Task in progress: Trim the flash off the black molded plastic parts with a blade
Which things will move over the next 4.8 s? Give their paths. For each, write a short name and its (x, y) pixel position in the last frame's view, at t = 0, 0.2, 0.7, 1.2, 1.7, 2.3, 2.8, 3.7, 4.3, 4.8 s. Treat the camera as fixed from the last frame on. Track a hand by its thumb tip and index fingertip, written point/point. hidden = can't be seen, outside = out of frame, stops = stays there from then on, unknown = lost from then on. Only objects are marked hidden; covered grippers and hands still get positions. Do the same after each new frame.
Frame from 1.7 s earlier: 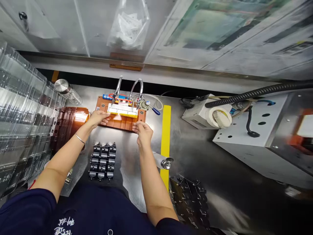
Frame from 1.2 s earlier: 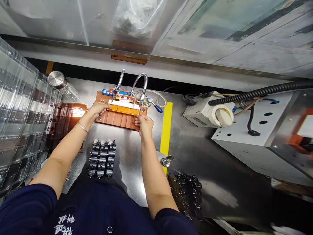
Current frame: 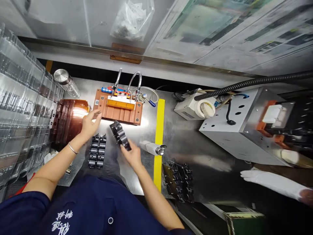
black molded plastic part: (120, 135) (119, 116) (121, 104) (121, 104) (121, 105) (117, 134) (47, 186) hidden hidden hidden
amber tape strip: hidden hidden hidden hidden hidden hidden hidden hidden (57, 153) (95, 139)
blue-handled valve lever: (152, 103) (152, 103) (151, 101) (151, 91) (154, 94) (156, 98) stops
left hand: (102, 115)/(102, 112) (114, 123)/(115, 118) (116, 111)/(118, 109) (115, 112)/(118, 109) (116, 112)/(118, 109) (103, 134)/(103, 127) (26, 191)/(22, 190) (49, 144)/(52, 150) (66, 156)/(73, 154) (56, 132)/(60, 133)
right hand: (120, 144)/(120, 138) (125, 125)/(120, 118) (152, 106)/(151, 102) (155, 92)/(152, 90) (156, 98)/(154, 95) (129, 137)/(130, 128) (85, 186)/(83, 165) (71, 150)/(69, 145) (63, 159)/(63, 157) (114, 138)/(116, 139)

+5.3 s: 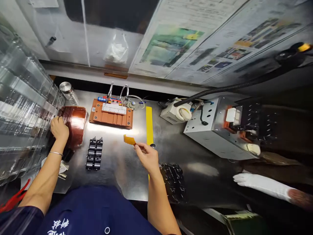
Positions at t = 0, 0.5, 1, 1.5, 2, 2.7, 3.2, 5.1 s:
black molded plastic part: (98, 154) (98, 154) (98, 154) (98, 154) (98, 154) (100, 151) (113, 119) (115, 115)
amber tape strip: (130, 140) (139, 136) (130, 123) (116, 109) (117, 109) (115, 109) (115, 109) hidden
right hand: (135, 145)/(134, 145) (142, 144)/(138, 142) (140, 126)/(139, 126) (127, 115)/(128, 116) (127, 115)/(128, 116) (101, 149)/(107, 142) (118, 127)/(115, 121) unknown

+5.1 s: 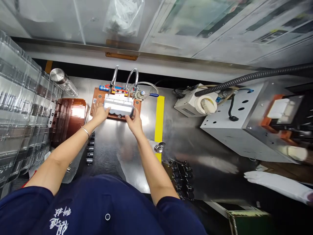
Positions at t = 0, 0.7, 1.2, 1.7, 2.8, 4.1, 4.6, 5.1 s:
black molded plastic part: (118, 108) (71, 148) outside outside outside hidden hidden hidden
amber tape strip: hidden hidden hidden hidden (40, 203) outside hidden hidden
left hand: (109, 109)/(103, 104) (31, 184)/(22, 184) outside (47, 138)/(56, 142) (66, 180)/(70, 181) outside unknown

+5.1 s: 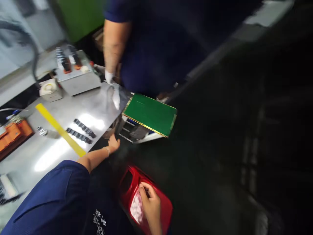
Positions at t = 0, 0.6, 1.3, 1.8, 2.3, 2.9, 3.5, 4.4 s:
black molded plastic part: (5, 185) (5, 185) (5, 185) (5, 185) (5, 185) (5, 185) (6, 174) (12, 136)
blue-handled valve lever: (21, 116) (21, 116) (25, 117) (26, 116) (26, 116) (26, 116) (26, 116) (31, 116)
right hand: (140, 185)/(139, 185) (66, 173)/(70, 173) (2, 158)/(3, 161) (3, 133)/(11, 132) (17, 129)/(19, 130) (20, 129)/(23, 130) (6, 176)/(10, 171) (29, 117)/(34, 115)

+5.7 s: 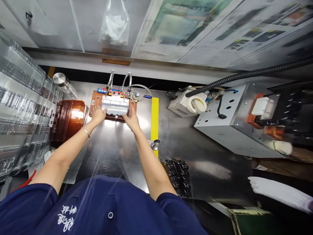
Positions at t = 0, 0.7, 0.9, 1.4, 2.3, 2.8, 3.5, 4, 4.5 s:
black molded plastic part: (115, 107) (88, 147) outside outside outside outside hidden hidden hidden
left hand: (106, 109)/(101, 105) (60, 179)/(64, 176) outside outside (42, 165)/(44, 167) (80, 167)/(81, 164) unknown
right hand: (123, 115)/(129, 106) (91, 200)/(86, 179) (116, 177)/(116, 165) (84, 178)/(85, 173) (58, 150)/(63, 145) (85, 176)/(88, 170) (104, 226)/(104, 219) outside outside

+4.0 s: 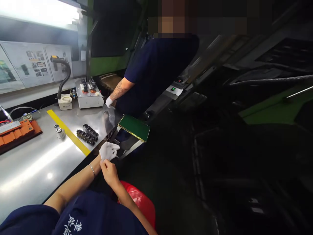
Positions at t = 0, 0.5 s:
right hand: (102, 159)/(104, 168) (129, 131)/(130, 138)

